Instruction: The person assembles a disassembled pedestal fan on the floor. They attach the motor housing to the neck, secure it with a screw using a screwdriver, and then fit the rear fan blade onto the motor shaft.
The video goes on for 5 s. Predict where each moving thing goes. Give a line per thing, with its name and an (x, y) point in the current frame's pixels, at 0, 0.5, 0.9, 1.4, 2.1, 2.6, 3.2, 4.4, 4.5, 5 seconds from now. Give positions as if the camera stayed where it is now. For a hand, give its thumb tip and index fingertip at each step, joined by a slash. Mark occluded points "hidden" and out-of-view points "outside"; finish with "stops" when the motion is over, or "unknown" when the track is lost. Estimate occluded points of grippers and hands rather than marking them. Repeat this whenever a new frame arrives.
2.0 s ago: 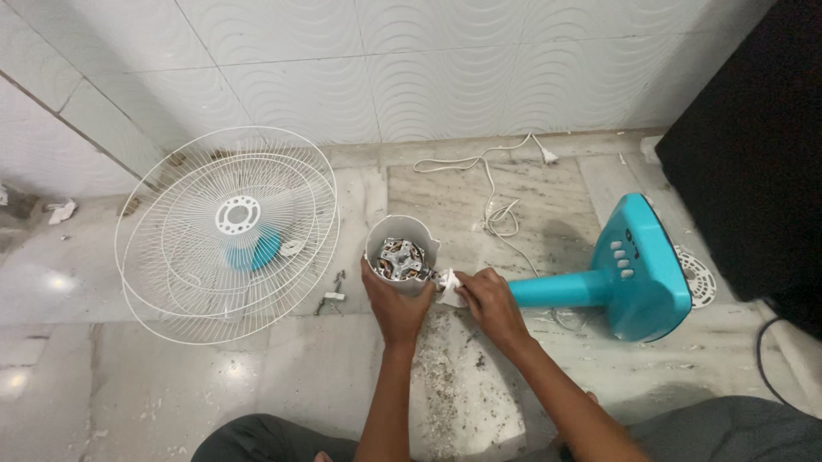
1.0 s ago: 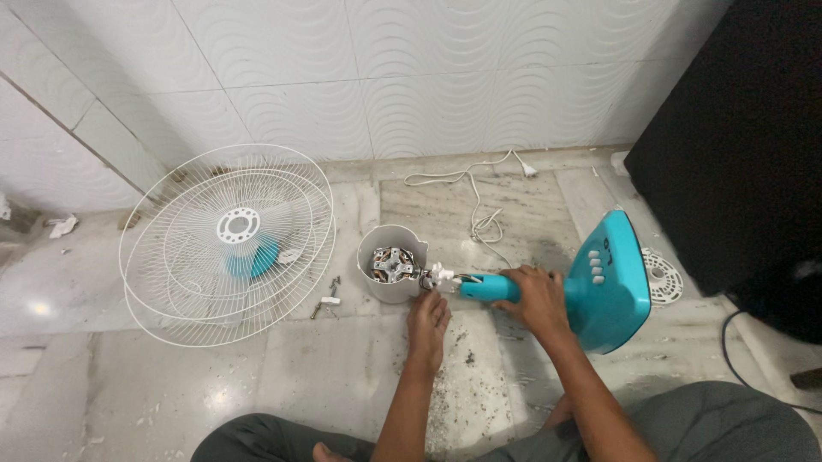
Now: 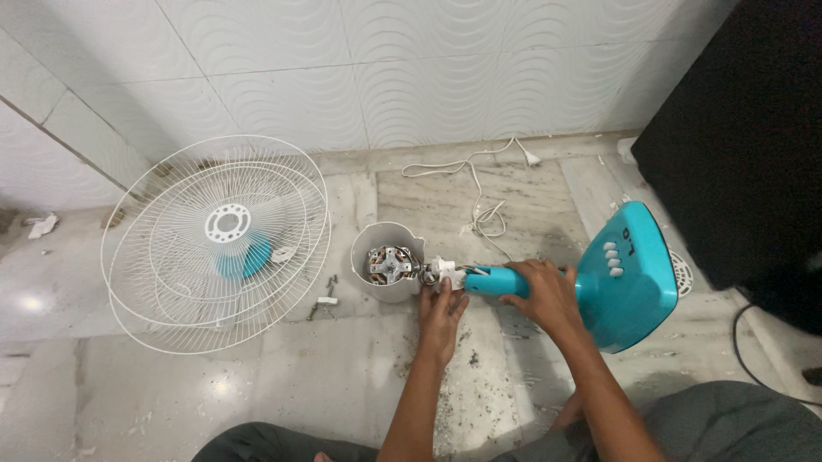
teal fan base with neck: (593, 285) (596, 279) (582, 278) (569, 270) (568, 267) (571, 269) (570, 263) (568, 253) (567, 252) (569, 260)
fan motor in white housing: (389, 262) (388, 265) (389, 264) (388, 268) (387, 263) (388, 260) (388, 259) (393, 277) stops
left hand: (445, 283)/(442, 275) (445, 287)/(445, 275) (440, 287)/(447, 279) (458, 290)/(451, 270) (445, 272)/(453, 263) (446, 270)/(450, 258) (445, 266)/(453, 256) (451, 270)/(459, 264) (451, 272)/(457, 265) (451, 280)/(454, 273)
right hand: (502, 304)/(506, 269) (502, 305)/(509, 270) (493, 303)/(495, 268) (490, 290)/(489, 262) (497, 287)/(490, 253) (499, 285)/(509, 240) (502, 279)/(510, 237) (504, 275)/(507, 230) (505, 279)/(508, 230) (510, 280)/(508, 237)

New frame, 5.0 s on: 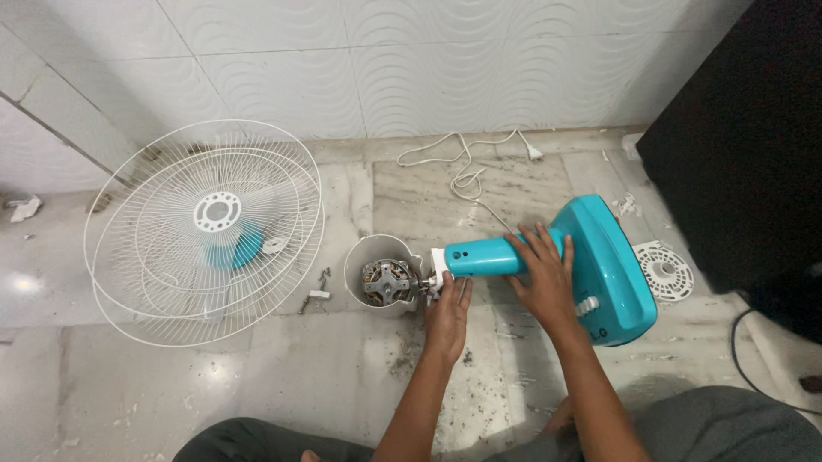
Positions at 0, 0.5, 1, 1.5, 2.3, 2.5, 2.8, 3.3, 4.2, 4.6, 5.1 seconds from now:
white wing knob: (319, 294) (319, 294) (319, 294) (329, 295) (400, 317) (421, 324) (457, 298) (472, 235) (462, 243) stops
left hand: (445, 276)/(450, 268) (461, 333)/(450, 335) (313, 314)/(303, 301) (324, 302)/(318, 298) (421, 334)/(410, 330) (423, 328)/(412, 327) (433, 331)/(420, 324) (470, 290)/(456, 289) (438, 265)/(458, 259) stops
right hand: (507, 279)/(507, 234) (497, 287)/(498, 254) (467, 302)/(466, 292) (461, 310)/(461, 300) (435, 346)/(417, 330) (427, 341)/(419, 321) (456, 309)/(456, 295) (475, 244)/(474, 228) (470, 241)/(464, 232) (477, 248)/(462, 234) (469, 248)/(458, 233)

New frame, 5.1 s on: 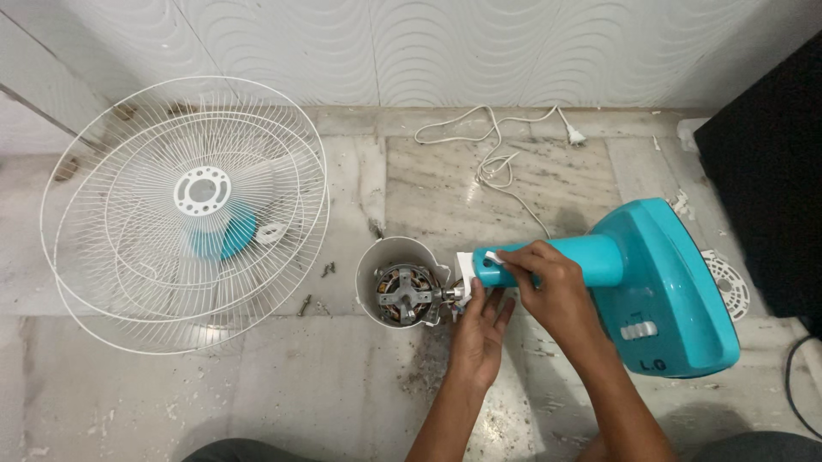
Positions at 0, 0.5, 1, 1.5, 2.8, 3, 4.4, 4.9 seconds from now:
right hand: (509, 268)/(498, 250) (509, 276)/(506, 250) (498, 279)/(513, 228) (497, 283)/(512, 232) (491, 285)/(511, 235) (491, 283)/(513, 233) (502, 270)/(513, 247) (491, 288)/(492, 255)

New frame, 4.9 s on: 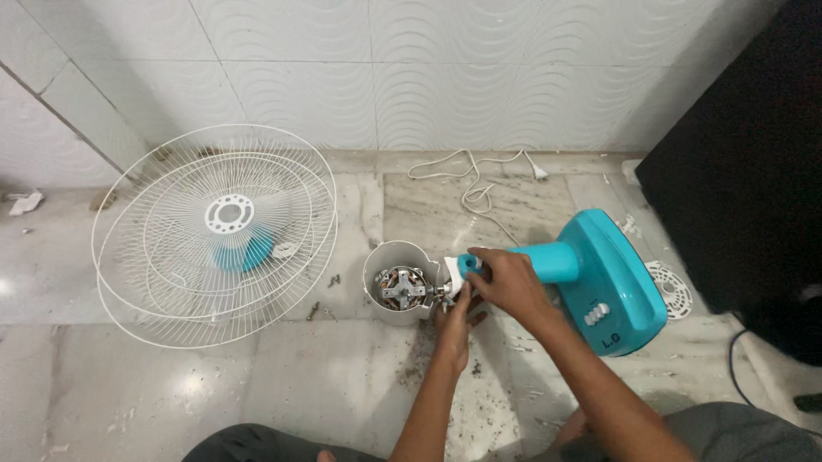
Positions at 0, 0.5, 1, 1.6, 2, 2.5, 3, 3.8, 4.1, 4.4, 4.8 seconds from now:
left hand: (466, 285)/(467, 280) (464, 302)/(469, 287) stops
right hand: (470, 278)/(470, 253) (478, 268)/(470, 260) (470, 257)/(475, 250) (467, 260)/(487, 260) (478, 250)/(487, 268) (479, 270)/(472, 255) (472, 252)/(471, 253) (472, 259)/(473, 250) (470, 248)/(483, 248) (480, 273)/(469, 255) (474, 262)/(476, 239)

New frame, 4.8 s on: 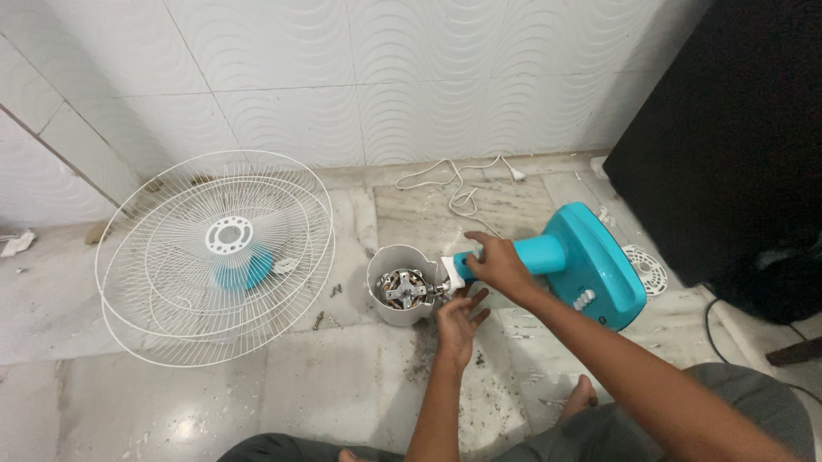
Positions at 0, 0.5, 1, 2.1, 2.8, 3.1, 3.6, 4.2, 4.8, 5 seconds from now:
right hand: (470, 259)/(469, 238) (473, 272)/(463, 248) (467, 257)/(470, 248) (472, 258)/(477, 248) (488, 269)/(467, 254) (469, 257)/(470, 251) (468, 254)/(471, 251) (478, 271)/(467, 254) (467, 263)/(468, 260) (464, 261)/(472, 260)

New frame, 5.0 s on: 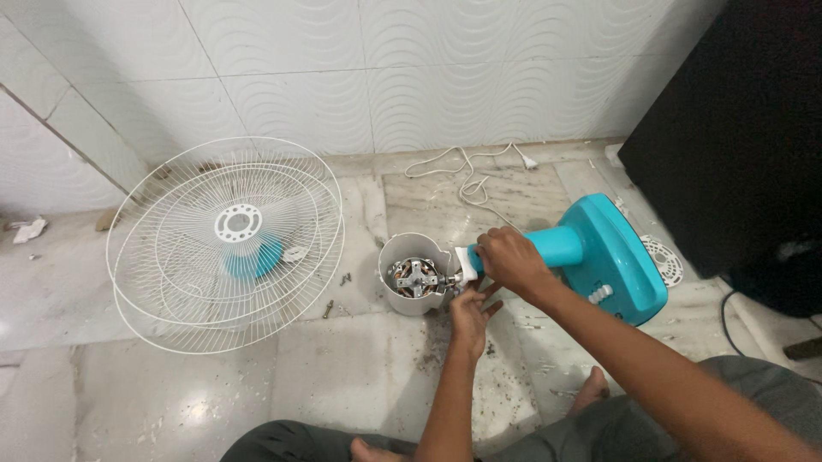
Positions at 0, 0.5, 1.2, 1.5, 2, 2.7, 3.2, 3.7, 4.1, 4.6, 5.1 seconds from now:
dark metal screw: (327, 308) (327, 308) (327, 308) (327, 308) (327, 308) (327, 308) (327, 308) (327, 308) (360, 301) (407, 290) (464, 278)
left hand: (478, 294)/(483, 272) (479, 295)/(483, 271) (480, 294)/(484, 270) (481, 294)/(485, 271) (480, 294)/(483, 272) (479, 296)/(481, 272) (478, 296)/(480, 275) (452, 329)/(444, 326) (351, 320)/(332, 304) (351, 316)/(342, 316) (456, 285)/(458, 275)
right hand: (478, 252)/(486, 250) (478, 253)/(488, 248) (499, 260)/(489, 249) (493, 257)/(490, 254) (496, 250)/(477, 250) (488, 268)/(481, 241) (488, 269)/(496, 225) (506, 292)/(509, 279) (507, 285)/(509, 277) (507, 285)/(507, 280) (512, 281)/(485, 289)

